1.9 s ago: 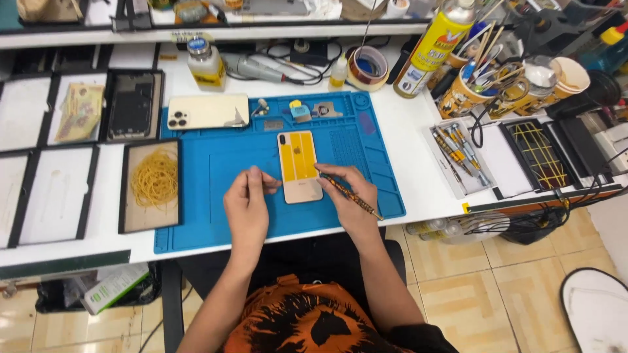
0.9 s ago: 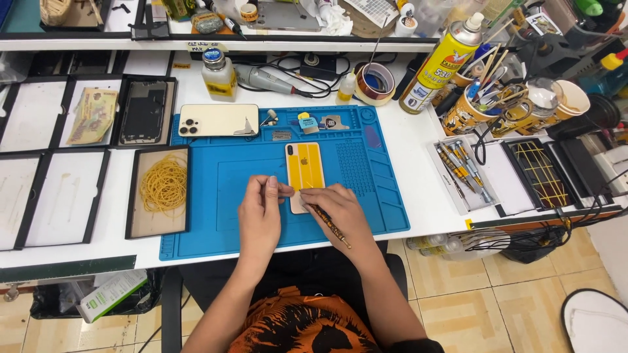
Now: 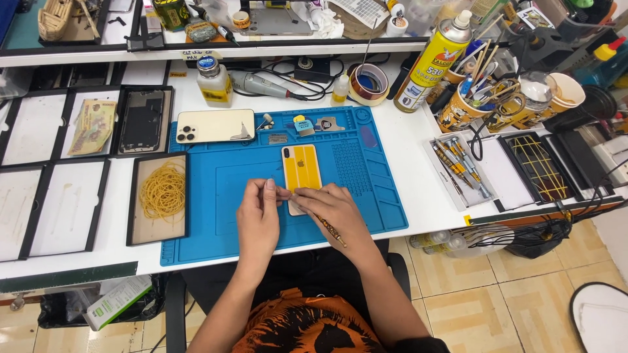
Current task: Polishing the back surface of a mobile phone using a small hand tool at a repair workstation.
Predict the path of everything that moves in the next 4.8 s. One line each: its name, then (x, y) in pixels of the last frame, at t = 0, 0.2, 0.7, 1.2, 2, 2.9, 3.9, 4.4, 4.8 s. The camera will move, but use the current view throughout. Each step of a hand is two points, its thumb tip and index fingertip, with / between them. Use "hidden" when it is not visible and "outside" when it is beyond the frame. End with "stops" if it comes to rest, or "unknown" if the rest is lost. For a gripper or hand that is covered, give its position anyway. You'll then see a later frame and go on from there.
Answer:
orange-and-black patterned craft knife: (328, 226) (328, 226) (328, 228) (367, 199) (352, 210) (329, 224) (327, 222) (346, 199) (350, 201)
left hand: (269, 181)/(279, 188) (269, 180)/(279, 188) (272, 181)/(280, 189) (292, 191)/(293, 189) (297, 196)/(298, 191) (277, 190)/(277, 180) (282, 188)/(281, 179) (286, 190)/(286, 181) (295, 196)/(291, 182)
right hand: (296, 205)/(297, 210) (298, 204)/(296, 208) (294, 205)/(292, 208) (327, 189)/(320, 183) (311, 205)/(302, 199) (298, 211)/(294, 205) (296, 203)/(292, 204) (306, 192)/(300, 182) (313, 193)/(306, 183)

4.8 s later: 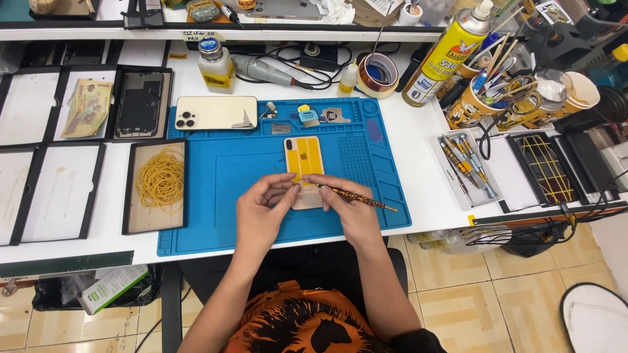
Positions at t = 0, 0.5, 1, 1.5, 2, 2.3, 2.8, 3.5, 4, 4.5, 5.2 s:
left hand: (299, 189)/(295, 175) (298, 190)/(298, 180) (300, 188)/(297, 182) (298, 187)/(293, 181) (296, 188)/(296, 178) (293, 187)/(294, 173) (288, 182)/(294, 175) (291, 185)/(293, 175) (293, 190)/(297, 178) (295, 189)/(295, 179) (266, 175)/(282, 199)

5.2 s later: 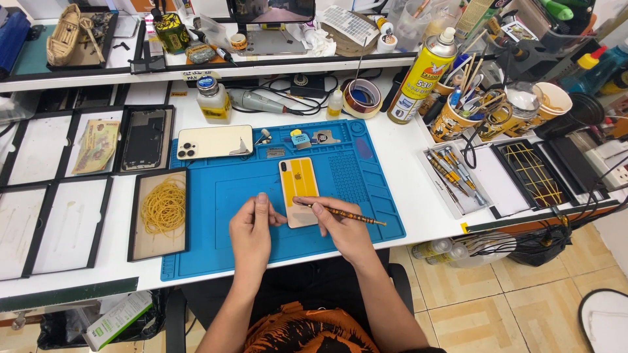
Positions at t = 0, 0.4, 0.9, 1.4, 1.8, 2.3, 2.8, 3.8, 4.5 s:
orange-and-black patterned craft knife: (344, 214) (345, 216) (344, 219) (328, 237) (317, 240) (314, 241) (317, 238) (322, 241) (348, 213)
left hand: (259, 195)/(275, 216) (246, 192)/(265, 215) (275, 197)/(276, 204) (260, 194)/(269, 193) (262, 194)/(268, 195) (261, 195)/(268, 197) (266, 195)/(272, 198) (272, 196)/(278, 197) (291, 206)/(292, 197)
right hand: (313, 204)/(301, 198) (316, 203)/(302, 199) (307, 209)/(300, 198) (296, 213)/(296, 206) (287, 220)/(287, 215) (283, 217)/(287, 216) (288, 220)/(288, 219) (290, 216)/(283, 217) (314, 204)/(304, 199)

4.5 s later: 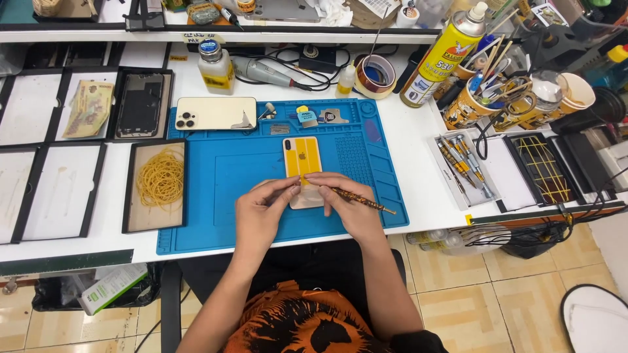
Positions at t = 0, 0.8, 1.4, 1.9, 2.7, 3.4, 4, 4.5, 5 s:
orange-and-black patterned craft knife: (357, 198) (359, 199) (356, 200) (356, 201) (351, 205) (351, 208) (348, 209) (357, 222) (354, 197)
left hand: (297, 187)/(298, 177) (295, 182)/(295, 179) (296, 183)/(298, 180) (282, 180)/(292, 174) (273, 176)/(284, 189) (276, 176)/(284, 188) (284, 180)/(293, 191) (297, 187)/(295, 190) (285, 177)/(292, 196)
right hand: (322, 186)/(311, 181) (324, 186)/(314, 178) (321, 189)/(316, 177) (320, 190)/(314, 181) (315, 193)/(309, 182) (313, 195)/(305, 188) (310, 197)/(307, 194) (343, 192)/(318, 174) (325, 185)/(325, 175)

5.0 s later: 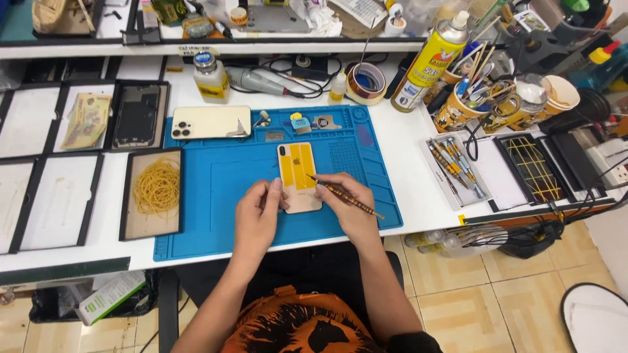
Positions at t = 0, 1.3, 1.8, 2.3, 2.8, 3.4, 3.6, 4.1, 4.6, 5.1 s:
orange-and-black patterned craft knife: (346, 198) (314, 230) (319, 222) (341, 186) (351, 192) (348, 195) (345, 198) (344, 199) (343, 200) (333, 203)
left hand: (279, 180)/(286, 199) (284, 168)/(285, 164) (285, 167)/(285, 163) (285, 163)/(289, 160) (301, 173)/(307, 166) (301, 178)/(306, 163) (298, 175)/(303, 164) (287, 167)/(291, 161) (288, 160)/(287, 163) (279, 145)/(282, 170)
right hand: (318, 187)/(317, 177) (296, 207)/(287, 201) (293, 198)/(290, 198) (307, 181)/(297, 175) (316, 178)/(307, 171) (313, 183)/(305, 175) (311, 182)/(302, 175) (309, 184)/(299, 178) (309, 185)/(299, 179) (302, 191)/(299, 181)

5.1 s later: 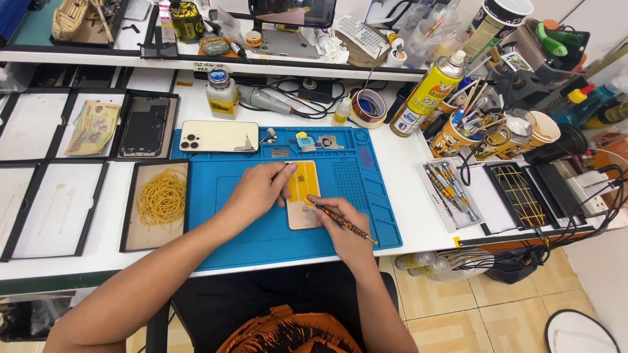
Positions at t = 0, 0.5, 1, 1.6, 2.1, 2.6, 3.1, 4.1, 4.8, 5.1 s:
orange-and-black patterned craft knife: (342, 222) (348, 226) (345, 228) (343, 229) (336, 237) (329, 243) (333, 239) (363, 225) stops
left hand: (291, 164)/(292, 187) (293, 173)/(288, 180) (292, 186)/(290, 185) (285, 166)/(287, 181) (287, 174)/(287, 182) (288, 174)/(287, 181) (294, 175)/(290, 180) (311, 204)/(317, 185) (308, 199)/(311, 196) (308, 200)/(309, 196)
right hand: (313, 209)/(310, 200) (319, 207)/(314, 199) (315, 211)/(310, 201) (317, 211)/(312, 205) (309, 218)/(304, 214) (303, 215)/(305, 216) (307, 215)/(303, 214) (331, 204)/(322, 196) (323, 208)/(317, 199) (324, 211)/(318, 203)

